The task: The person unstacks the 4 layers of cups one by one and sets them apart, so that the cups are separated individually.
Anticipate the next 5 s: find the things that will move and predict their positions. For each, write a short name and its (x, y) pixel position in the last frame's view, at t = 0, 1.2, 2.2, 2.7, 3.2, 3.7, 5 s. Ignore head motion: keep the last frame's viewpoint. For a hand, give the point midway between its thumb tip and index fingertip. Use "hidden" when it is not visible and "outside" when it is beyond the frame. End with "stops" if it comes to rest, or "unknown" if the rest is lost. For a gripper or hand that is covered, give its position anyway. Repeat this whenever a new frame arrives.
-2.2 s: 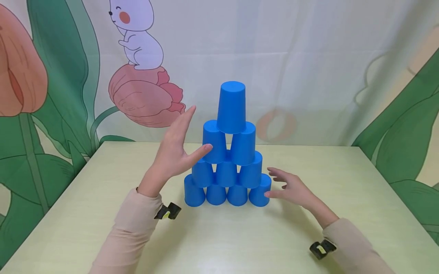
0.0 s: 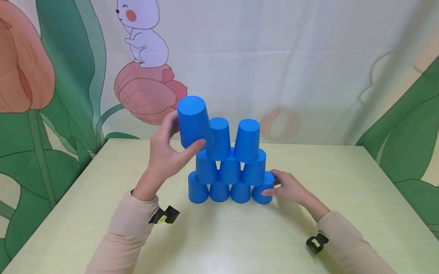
blue plastic cup: (195, 123) (167, 158) (166, 167) (168, 172) stops
left hand: (198, 126) (172, 157) (169, 164) (169, 168) (164, 163) (167, 155) (205, 138)

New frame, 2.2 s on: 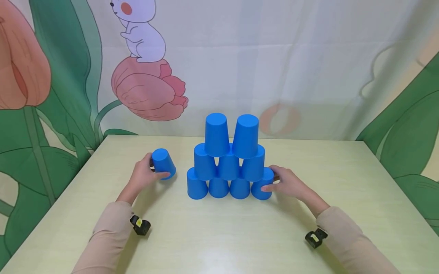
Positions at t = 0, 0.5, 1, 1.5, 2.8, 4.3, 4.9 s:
blue plastic cup: (163, 164) (165, 169) (163, 174) stops
blue plastic cup: (217, 135) (217, 135) (217, 135) (217, 135) (217, 135) (212, 136) (195, 141)
left hand: (168, 161) (168, 165) (163, 160) (165, 152) (203, 135) (212, 130) (198, 136)

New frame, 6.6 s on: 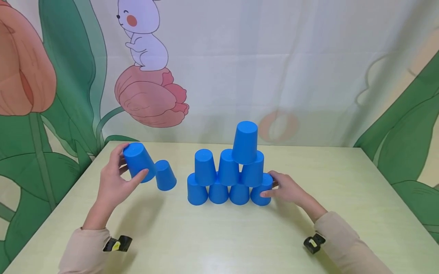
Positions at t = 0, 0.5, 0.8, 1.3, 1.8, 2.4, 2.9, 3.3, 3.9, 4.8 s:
blue plastic cup: (140, 162) (137, 161) (136, 165) (139, 171) (142, 176) stops
left hand: (144, 155) (140, 155) (140, 158) (143, 162) (146, 167) (142, 158) (148, 151) (160, 147) (182, 142) (213, 136)

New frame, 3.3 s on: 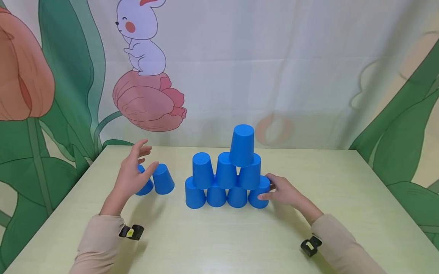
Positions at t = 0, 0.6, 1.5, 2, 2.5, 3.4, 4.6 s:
blue plastic cup: (242, 145) (242, 145) (242, 145) (242, 145) (242, 145) (243, 145) (203, 140)
left hand: (158, 150) (179, 145) (211, 139) (229, 139) (240, 139) (242, 140) (204, 137)

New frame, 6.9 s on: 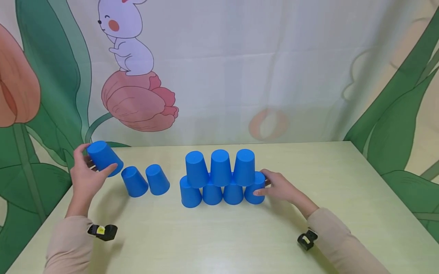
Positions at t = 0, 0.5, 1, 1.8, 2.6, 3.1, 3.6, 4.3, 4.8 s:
blue plastic cup: (106, 158) (99, 170) (104, 182) (107, 184) (96, 189) stops
left hand: (110, 151) (108, 157) (112, 168) (114, 171) (114, 149) (131, 148) (151, 151) (178, 158) (192, 160)

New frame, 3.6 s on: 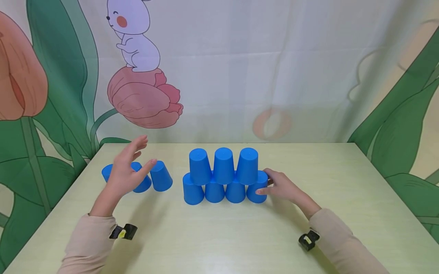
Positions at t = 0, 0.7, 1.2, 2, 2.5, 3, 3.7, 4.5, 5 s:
blue plastic cup: (200, 167) (200, 167) (200, 167) (199, 166) (189, 163) (173, 164) (147, 177) (142, 191) (144, 192)
left hand: (157, 148) (183, 155) (197, 157) (201, 159) (190, 158) (173, 157) (150, 168) (146, 180) (147, 182)

